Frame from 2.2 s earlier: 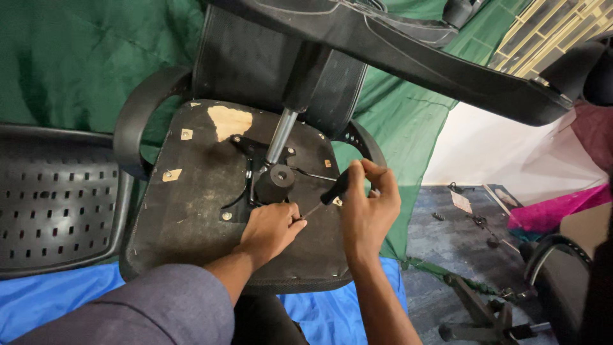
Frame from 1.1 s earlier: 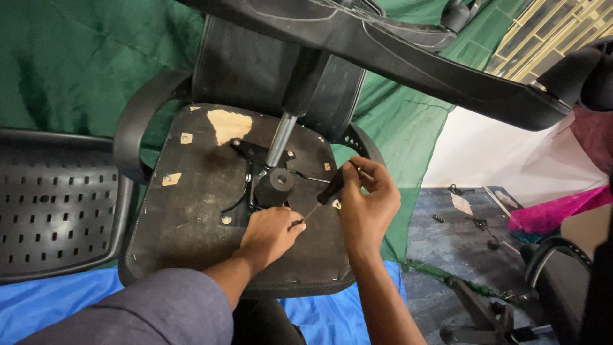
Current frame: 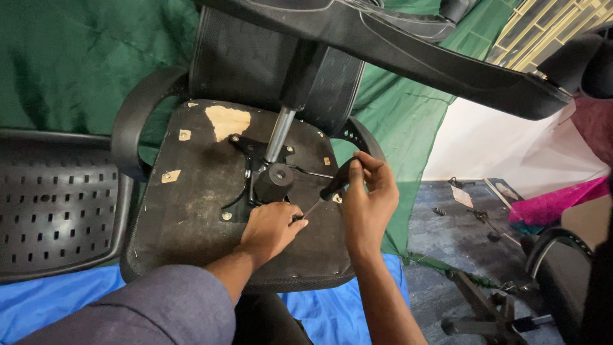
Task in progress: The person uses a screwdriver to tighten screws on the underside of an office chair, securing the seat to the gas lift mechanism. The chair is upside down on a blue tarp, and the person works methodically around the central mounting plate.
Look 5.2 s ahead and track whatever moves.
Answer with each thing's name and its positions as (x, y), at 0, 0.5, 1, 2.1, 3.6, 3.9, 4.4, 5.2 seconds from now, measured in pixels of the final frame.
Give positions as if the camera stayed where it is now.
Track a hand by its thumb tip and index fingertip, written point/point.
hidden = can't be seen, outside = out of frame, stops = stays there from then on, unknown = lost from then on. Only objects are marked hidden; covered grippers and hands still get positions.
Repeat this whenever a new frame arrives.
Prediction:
right hand: (355, 161)/(356, 156) (352, 164)/(355, 160) (351, 160)/(352, 156) (342, 157)/(351, 166) (348, 157)/(356, 169) (363, 164)/(361, 162) (353, 157)/(359, 158) (345, 155)/(350, 160)

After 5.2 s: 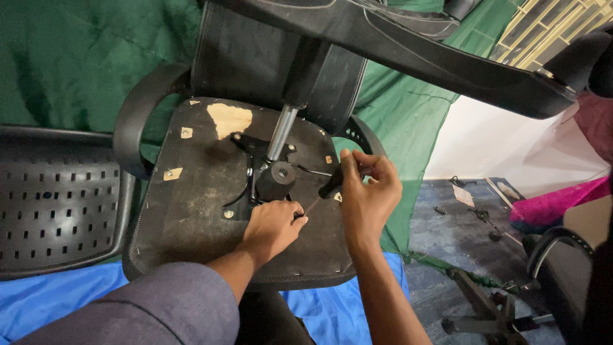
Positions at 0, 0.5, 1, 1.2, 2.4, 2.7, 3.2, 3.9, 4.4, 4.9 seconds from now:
right hand: (348, 153)/(353, 158) (347, 152)/(352, 161) (346, 153)/(354, 161) (350, 154)/(355, 152) (346, 153)/(352, 162) (348, 156)/(348, 152) (353, 153)/(352, 152) (356, 154)/(364, 157) stops

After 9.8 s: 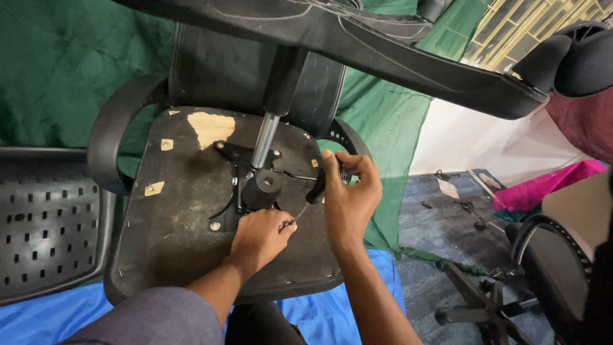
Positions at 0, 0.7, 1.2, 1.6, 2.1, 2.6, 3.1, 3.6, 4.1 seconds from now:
right hand: (330, 155)/(338, 162) (341, 159)/(343, 155) (333, 155)/(341, 161) (340, 160)/(340, 155) (335, 159)/(343, 153) (334, 158)/(338, 157) (335, 157)/(345, 158) (329, 156)/(339, 160) (338, 159)/(341, 156)

